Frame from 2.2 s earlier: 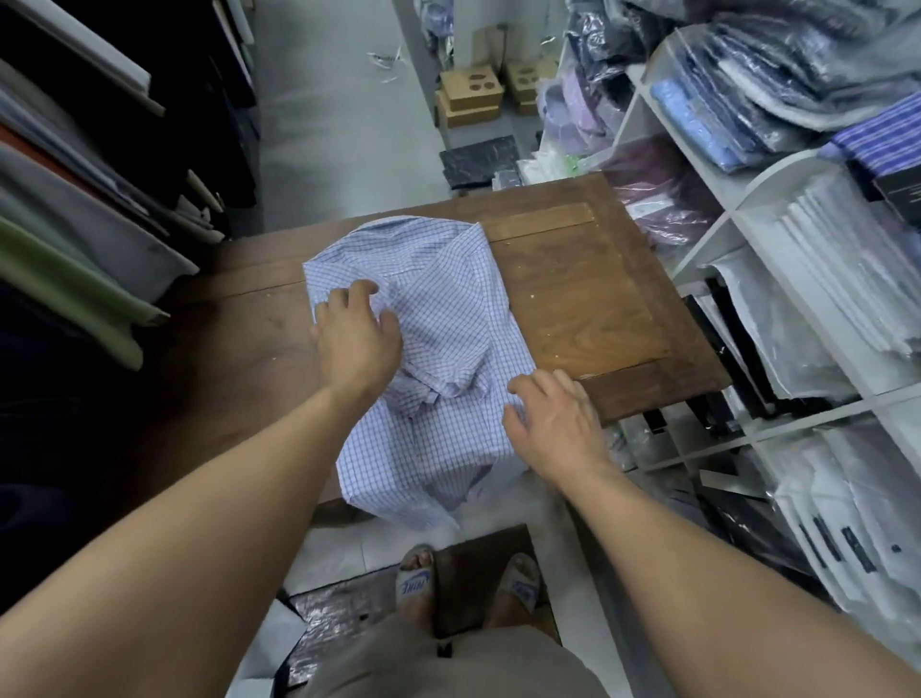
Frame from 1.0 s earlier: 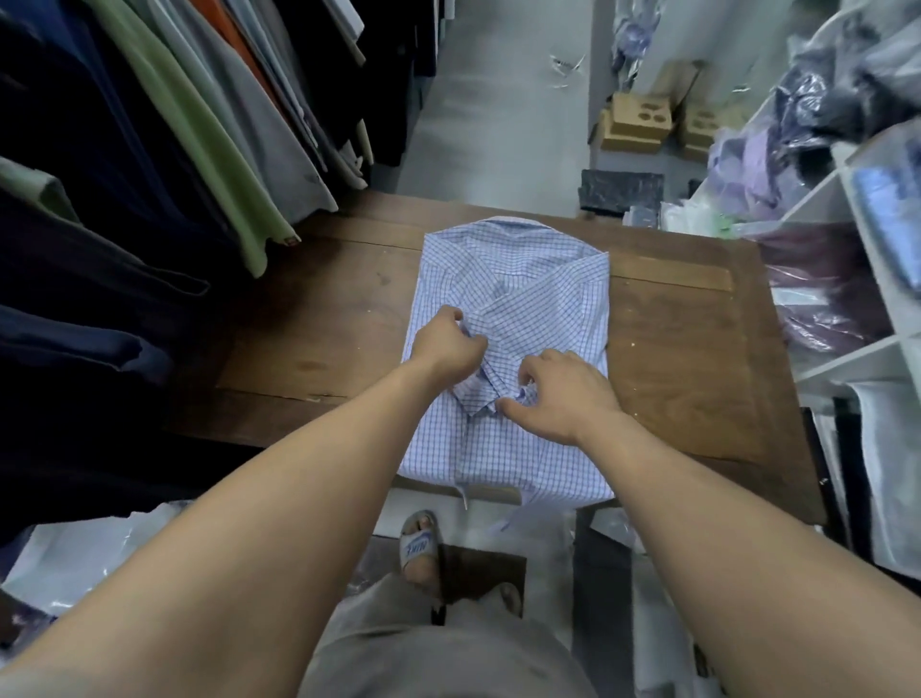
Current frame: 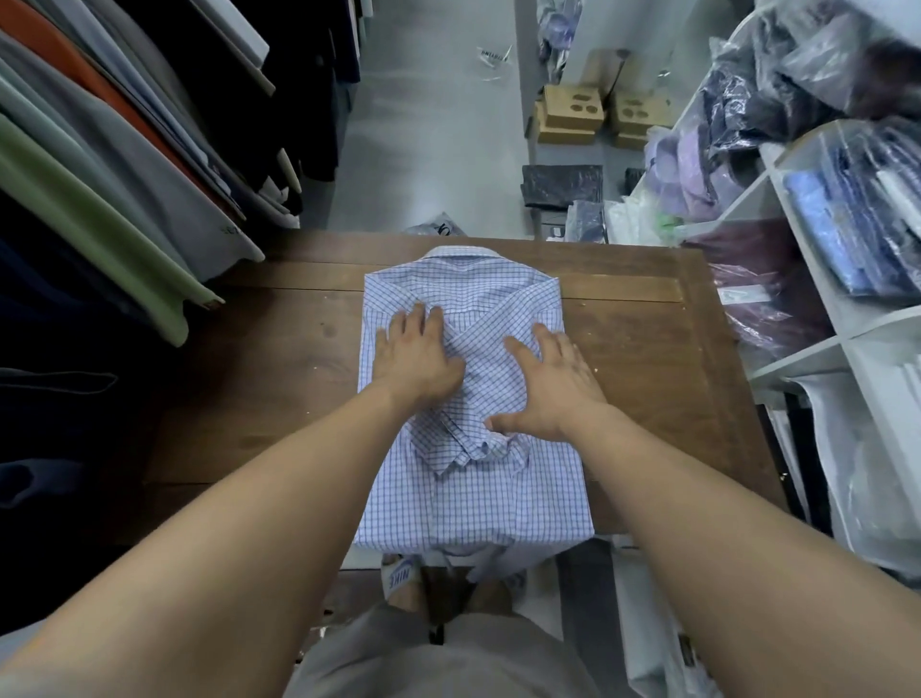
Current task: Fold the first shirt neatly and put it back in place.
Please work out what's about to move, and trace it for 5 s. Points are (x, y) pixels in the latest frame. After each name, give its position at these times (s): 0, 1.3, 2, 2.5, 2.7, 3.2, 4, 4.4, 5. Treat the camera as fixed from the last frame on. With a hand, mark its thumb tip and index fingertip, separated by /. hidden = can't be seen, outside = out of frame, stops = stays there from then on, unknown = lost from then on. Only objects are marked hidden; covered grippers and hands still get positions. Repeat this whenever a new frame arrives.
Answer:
light blue checked shirt: (472, 410) (469, 435) (461, 414) (462, 431) (461, 450) (461, 475) (463, 435) stops
left hand: (456, 356)/(433, 304) (335, 513)/(319, 514) (396, 532)/(376, 524) (417, 595)/(407, 585) (415, 603)/(404, 590) (409, 660)/(399, 652) (512, 567)/(505, 576) (475, 572)/(477, 589) (503, 544)/(490, 567)
right hand: (486, 421)/(510, 334) (557, 524)/(572, 551) (528, 541)/(540, 523) (517, 593)/(522, 577) (522, 598)/(524, 575) (523, 659)/(523, 638) (519, 550)/(545, 514) (516, 557)/(541, 511) (517, 553)/(525, 540)

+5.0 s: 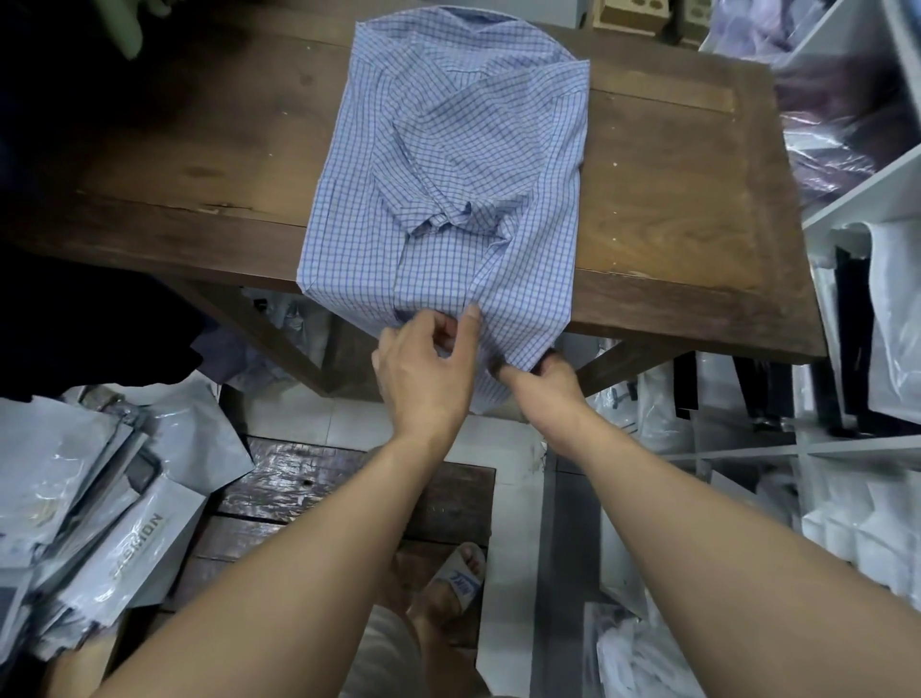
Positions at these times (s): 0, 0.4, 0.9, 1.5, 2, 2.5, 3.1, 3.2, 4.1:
light blue checked shirt: (449, 194) (454, 197) (461, 190) (456, 187) (445, 179) (448, 176) (441, 186) (447, 188) (462, 251)
left hand: (473, 304)/(456, 339) (497, 228)/(470, 236) (445, 190)/(452, 198) (468, 185)/(456, 161) (575, 180)/(567, 144) (576, 175)/(549, 149) (555, 163)/(538, 142) (501, 175)/(491, 156) (385, 383)/(374, 371)
right hand: (493, 358)/(504, 349) (488, 368)/(492, 368) (497, 372)/(500, 376) (482, 378)/(483, 384) (504, 357)/(513, 397) (516, 337)/(515, 355) (503, 371)/(502, 367) (499, 385)/(497, 379) (463, 436)/(470, 429)

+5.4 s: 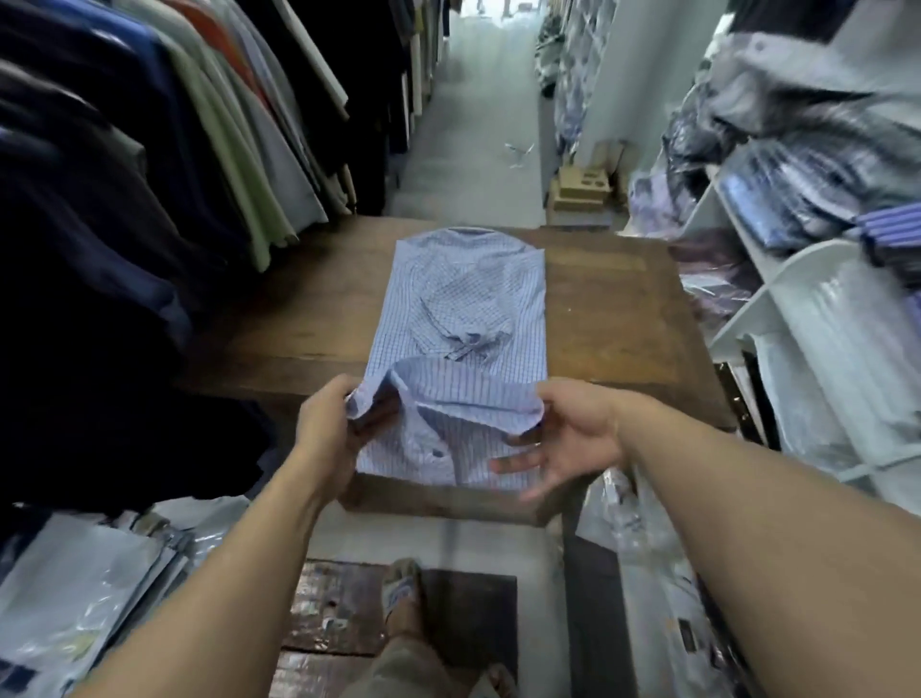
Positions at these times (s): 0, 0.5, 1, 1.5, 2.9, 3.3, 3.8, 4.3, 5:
light blue checked shirt: (458, 353) (467, 319) (464, 326) (463, 329) (459, 330) (459, 322) (457, 314) stops
left hand: (369, 395)/(377, 403) (410, 225)/(417, 233) (405, 244)/(401, 253) (410, 265)/(406, 279) (395, 253)/(386, 261) (398, 253)/(385, 252) (394, 308)/(384, 308) (392, 328)/(377, 327) (439, 348)/(432, 310)
right hand: (506, 413)/(489, 426) (548, 254)/(541, 257) (542, 243)/(540, 276) (524, 272)/(530, 279) (520, 272)/(534, 268) (520, 263)/(544, 262) (522, 314)/(527, 320) (526, 337)/(532, 342) (474, 341)/(487, 319)

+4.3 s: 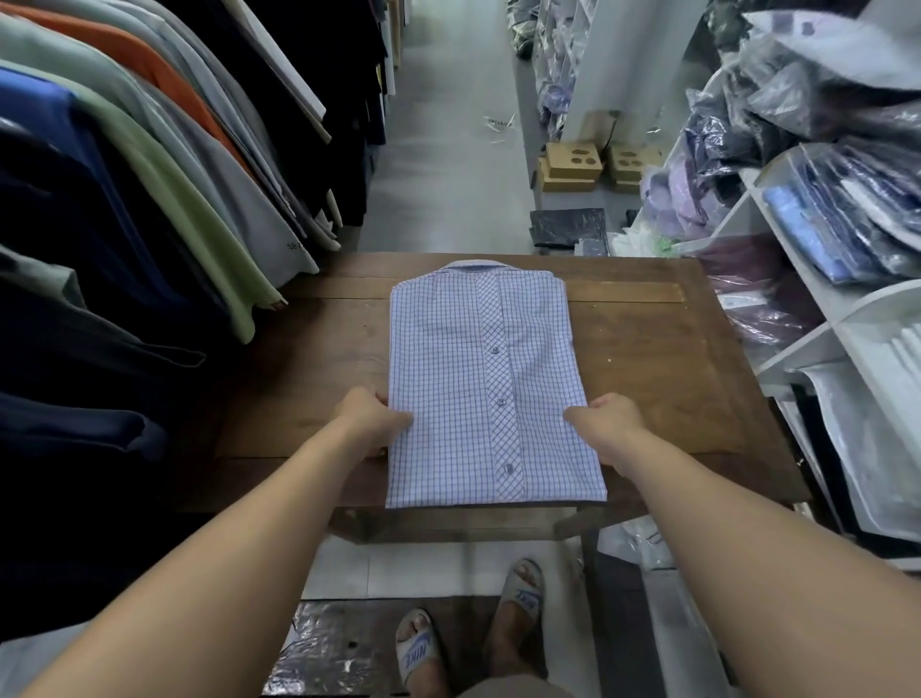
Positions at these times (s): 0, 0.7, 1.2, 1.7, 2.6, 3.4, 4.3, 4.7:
light blue checked shirt: (486, 389) (481, 383) (479, 387) (486, 395) (478, 372) (476, 382) (497, 390) (477, 376)
left hand: (414, 412)/(396, 411) (474, 436)/(457, 382) (479, 367)/(463, 325) (477, 324)/(467, 291) (466, 394)/(437, 348) (412, 374)/(395, 349) (403, 316)/(418, 308) (354, 292)/(406, 300)
right hand: (572, 413)/(581, 421) (512, 421)/(520, 386) (487, 373)/(497, 339) (491, 325)/(496, 296) (488, 388)/(506, 352) (488, 405)/(502, 353) (474, 312)/(455, 317) (488, 273)/(460, 278)

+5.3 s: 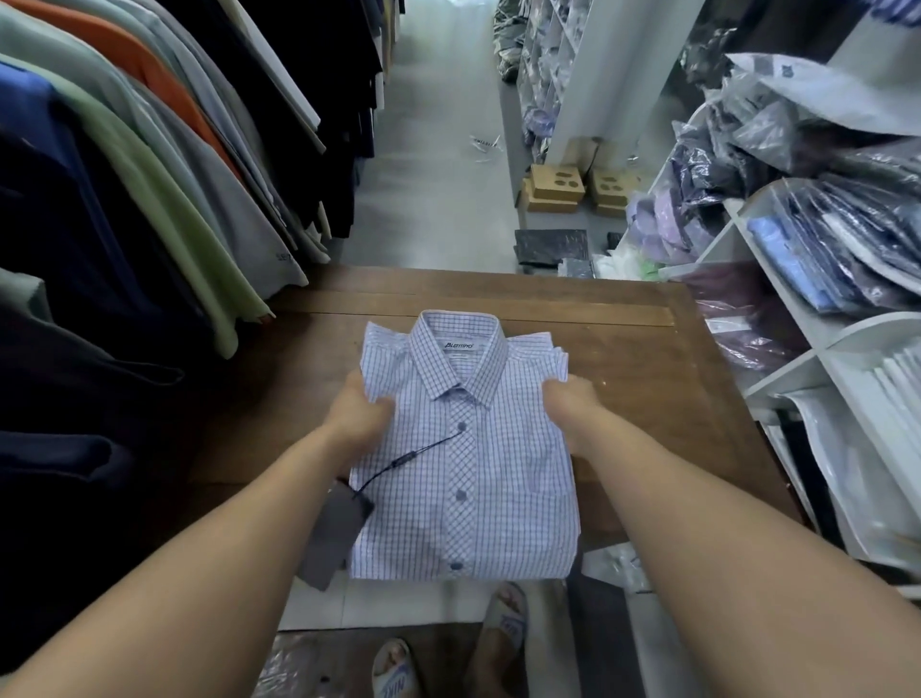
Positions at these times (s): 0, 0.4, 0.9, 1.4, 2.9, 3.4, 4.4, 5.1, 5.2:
light blue checked shirt: (465, 453) (459, 444) (458, 431) (452, 436) (454, 446) (455, 443) (692, 383) outside outside
left hand: (390, 392)/(370, 371) (378, 382)/(353, 369) (377, 410)/(360, 418) (354, 379)/(339, 410) (377, 347)/(381, 363) (369, 343)/(351, 367) (610, 278)/(592, 298) outside outside
right hand: (550, 382)/(535, 389) (546, 377)/(558, 384) (544, 425)/(544, 424) (535, 383)/(539, 403) (542, 353)/(549, 352) (538, 351)/(562, 370) (856, 391)/(878, 368) outside outside

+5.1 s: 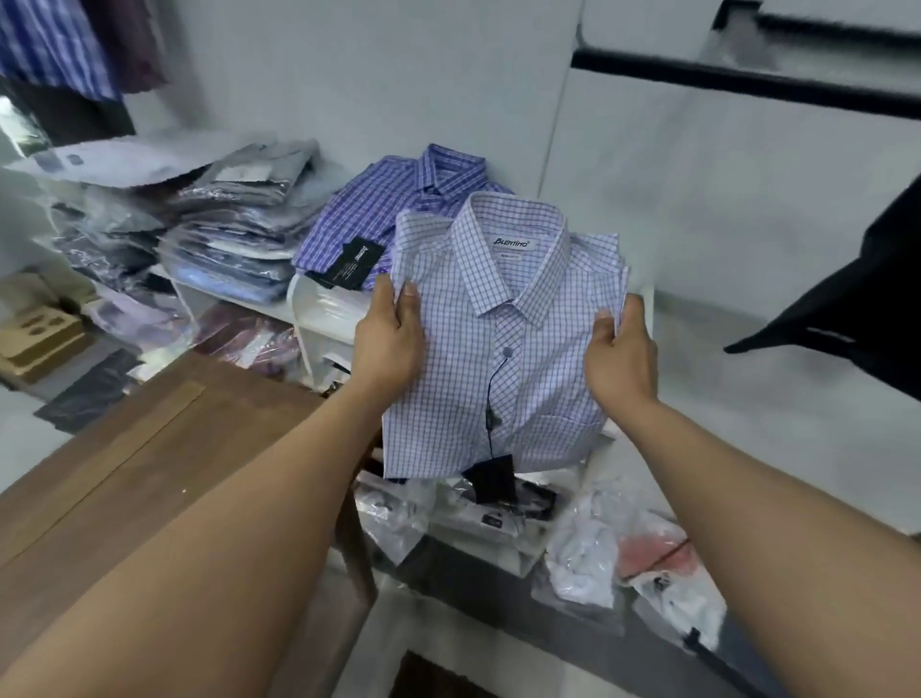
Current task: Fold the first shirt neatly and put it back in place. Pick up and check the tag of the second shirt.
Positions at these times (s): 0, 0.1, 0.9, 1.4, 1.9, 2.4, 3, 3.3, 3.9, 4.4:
light blue checked shirt: (501, 345) (527, 336) (571, 293) (567, 333) (566, 326) (521, 283) stops
purple plaid shirt: (381, 209) (381, 209) (381, 209) (381, 209) (381, 209) (381, 209) (422, 230) (423, 231) (432, 249) (437, 284)
left hand: (410, 282)/(402, 291) (440, 277)/(428, 282) (512, 252)/(513, 247) (551, 358)/(530, 324) (551, 352)/(530, 321) (462, 209)/(459, 211) (347, 232)/(324, 223) (346, 222)/(333, 229) (356, 236)/(353, 224) (419, 249)/(388, 235)
right hand: (609, 308)/(606, 310) (638, 311)/(633, 315) (640, 295)/(646, 280) (545, 357)/(568, 345) (552, 354)/(580, 330) (499, 229)/(497, 253) (473, 242)/(485, 242) (483, 245)/(483, 243) (492, 260)/(492, 252) (497, 264)/(524, 246)

